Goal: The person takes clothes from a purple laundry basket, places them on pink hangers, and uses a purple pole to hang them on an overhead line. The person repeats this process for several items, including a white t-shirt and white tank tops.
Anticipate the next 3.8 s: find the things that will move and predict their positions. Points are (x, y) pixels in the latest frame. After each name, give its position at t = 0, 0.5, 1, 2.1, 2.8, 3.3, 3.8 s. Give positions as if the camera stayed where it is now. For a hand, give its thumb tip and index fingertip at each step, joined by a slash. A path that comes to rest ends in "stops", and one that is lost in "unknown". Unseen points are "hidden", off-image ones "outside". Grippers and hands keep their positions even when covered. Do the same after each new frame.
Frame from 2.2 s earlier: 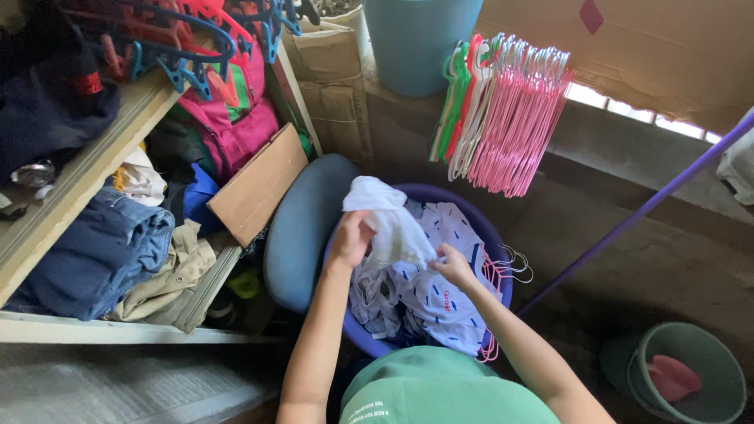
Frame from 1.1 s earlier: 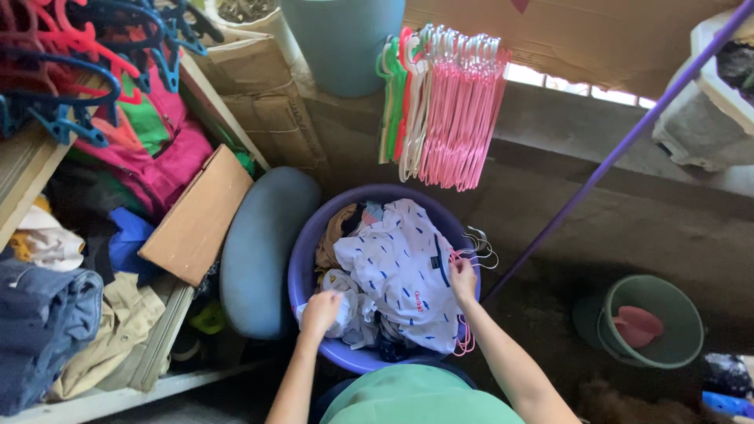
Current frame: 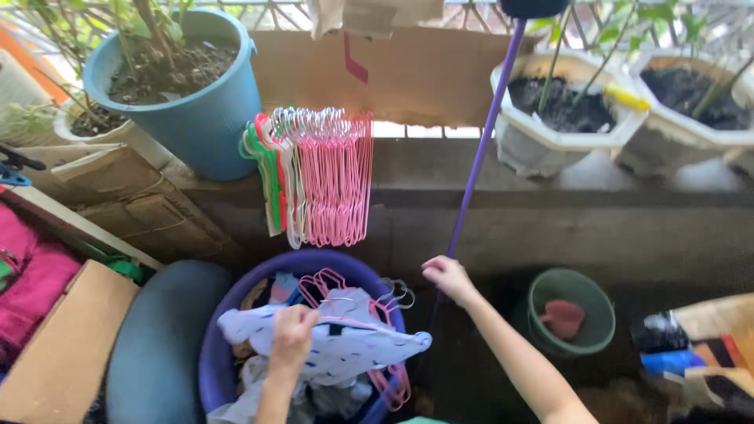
blue-patterned white t-shirt on pink hanger: (330, 344) (321, 349) (313, 353) (320, 310) (453, 273) (662, 311) (748, 340)
purple pole: (477, 165) (477, 165) (429, 170) (483, 188) (508, 245) (559, 263) (596, 264)
left hand: (308, 321)/(317, 316) (277, 335)/(282, 329) (274, 310)/(273, 315) (256, 271)/(254, 270) (427, 170)/(430, 172) (660, 148)/(656, 162) outside
right hand: (425, 272)/(422, 268) (457, 207)/(465, 202) (418, 215)/(433, 206) (448, 260)/(450, 258) (473, 324)/(476, 320) (522, 328)/(521, 322) (545, 337)/(544, 332)

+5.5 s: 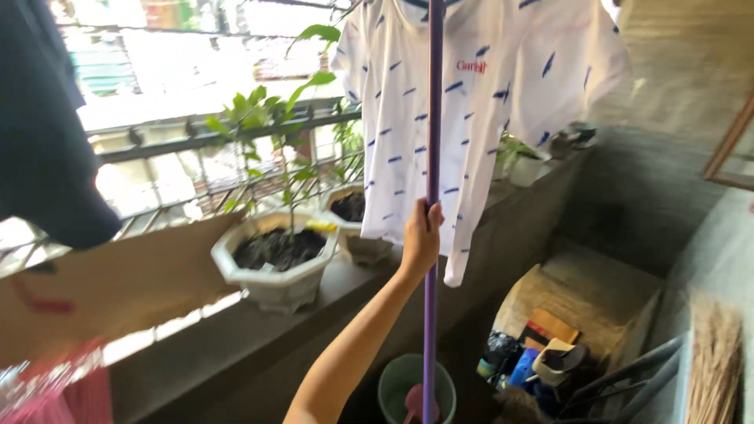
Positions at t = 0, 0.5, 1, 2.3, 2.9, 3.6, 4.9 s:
blue-patterned white t-shirt on pink hanger: (454, 118) outside outside outside outside outside hidden
purple pole: (432, 194) (487, 133) (530, 87) (553, 49) (552, 63) (477, 108) (346, 248)
left hand: (435, 206)/(437, 205) (465, 172)/(462, 145) (414, 147)/(414, 130) (448, 93)/(449, 90) (442, 106)/(442, 100) (433, 136)/(434, 133) (354, 249)/(344, 244)

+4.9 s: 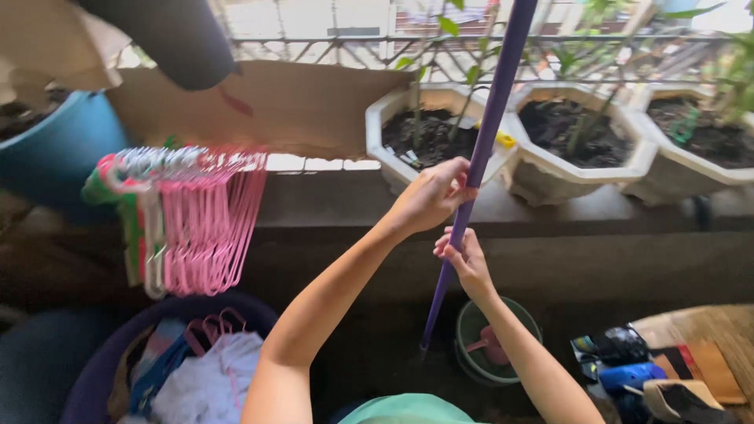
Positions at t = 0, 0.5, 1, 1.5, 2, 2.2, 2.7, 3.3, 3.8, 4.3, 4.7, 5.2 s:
purple pole: (474, 183) (402, 201) (381, 219) (415, 270) (437, 300) (438, 305) (411, 291) (405, 276) (414, 246) (424, 199) (513, 247) (587, 228)
white tank top on pink hanger: (212, 377) (212, 377) (212, 377) (212, 377) (202, 395) (200, 393) (165, 406) (97, 412) (158, 335) (228, 341) (332, 288) (461, 269)
left hand: (478, 194)/(470, 181) (363, 276)/(363, 266) (293, 336)/(298, 337) (287, 352)/(288, 355) (290, 360)/(292, 360) (286, 357)/(285, 354) (217, 348)/(219, 342) (124, 303)/(137, 292) (155, 238)/(156, 219) (262, 204)/(269, 187) (324, 176)/(334, 165) (474, 163)/(479, 162)
right hand: (445, 246)/(446, 230) (384, 277)/(380, 277) (370, 311)/(370, 308) (380, 333)/(379, 328) (383, 344)/(381, 338) (382, 346)/(380, 341) (361, 350)/(359, 345) (356, 353)/(355, 346) (363, 336)/(364, 336) (359, 279)/(360, 273) (432, 285)/(440, 287) (495, 299)/(494, 296)

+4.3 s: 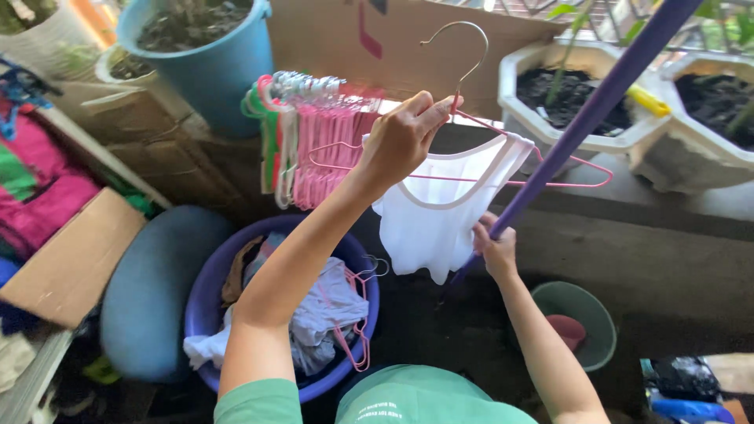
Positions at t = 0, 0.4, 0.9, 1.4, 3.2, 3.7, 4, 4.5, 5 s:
purple pole: (560, 153) (650, 217) (747, 211) outside hidden hidden hidden outside hidden
white tank top on pink hanger: (442, 212) (489, 205) (631, 196) outside outside outside outside hidden hidden
left hand: (447, 117)/(458, 101) (498, 102)/(511, 92) (660, 109)/(666, 108) outside unknown
right hand: (471, 222)/(472, 217) (544, 242)/(552, 245) (610, 268)/(608, 266) (656, 299)/(643, 299) unknown

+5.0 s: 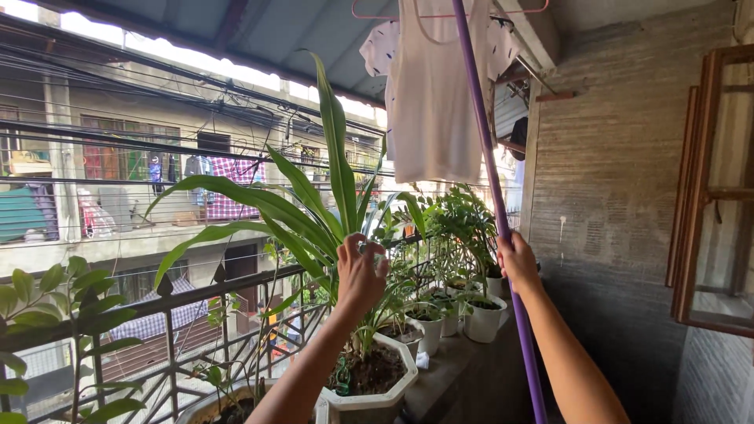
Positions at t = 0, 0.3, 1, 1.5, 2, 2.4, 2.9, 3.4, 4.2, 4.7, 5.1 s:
purple pole: (501, 218) (487, 198) (463, 149) (463, 218) (432, 314) (405, 394) (381, 417) outside outside outside outside
white tank top on pink hanger: (438, 94) (418, 78) (421, 83) (415, 93) (415, 93) hidden hidden hidden hidden hidden hidden
left hand: (383, 262)/(381, 257) (368, 237)/(365, 233) (321, 246)/(317, 239) (324, 257)/(320, 250) (332, 273)/(331, 264) (313, 312)/(311, 303) (246, 383)/(248, 375) outside unknown
right hand: (498, 238)/(496, 238) (479, 193)/(480, 191) (465, 156)/(467, 154) (452, 178)/(455, 179) (426, 246)/(424, 255) (401, 307)/(398, 317) (372, 406)/(366, 417) outside outside outside outside

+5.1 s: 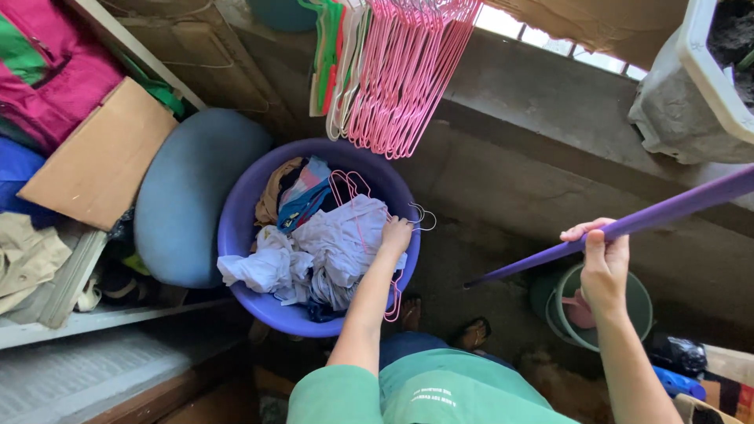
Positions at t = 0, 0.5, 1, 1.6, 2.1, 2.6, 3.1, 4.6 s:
purple pole: (613, 230) (594, 224) (604, 206) (688, 183) outside outside outside outside
white tank top on pink hanger: (348, 236) (353, 239) (359, 232) (534, 252) outside outside outside hidden
left hand: (410, 226)/(412, 225) (403, 233)/(402, 234) (417, 206)/(410, 201) (542, 139)/(535, 144) outside outside outside unknown
right hand: (597, 229)/(591, 226) (563, 233)/(559, 230) (547, 231)/(542, 229) (585, 229)/(584, 230) (693, 231)/(709, 246) outside outside outside

